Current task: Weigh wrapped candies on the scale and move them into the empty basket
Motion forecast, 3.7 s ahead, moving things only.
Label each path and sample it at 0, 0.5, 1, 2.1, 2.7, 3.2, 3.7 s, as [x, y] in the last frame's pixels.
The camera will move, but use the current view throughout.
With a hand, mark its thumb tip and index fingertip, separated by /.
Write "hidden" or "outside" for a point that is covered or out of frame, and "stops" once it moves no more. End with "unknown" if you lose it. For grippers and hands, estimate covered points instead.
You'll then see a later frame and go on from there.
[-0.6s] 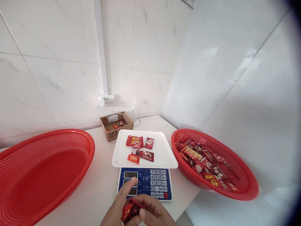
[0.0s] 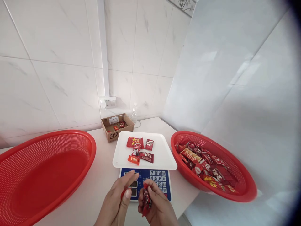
handful of red wrapped candies: [146, 201] [143, 195] [188, 155] hidden hidden hidden hidden
left hand: [130, 187]/[134, 172] [139, 191]/[144, 171] [133, 171]/[134, 158] [112, 167]/[112, 152] [112, 183]/[116, 166] [134, 171]/[140, 162] [130, 161]/[137, 157]
right hand: [148, 185]/[143, 185] [144, 195]/[139, 200] [184, 153]/[186, 148] [164, 168]/[162, 159] [167, 170]/[164, 161] [179, 162]/[180, 153] [179, 163]/[179, 153]

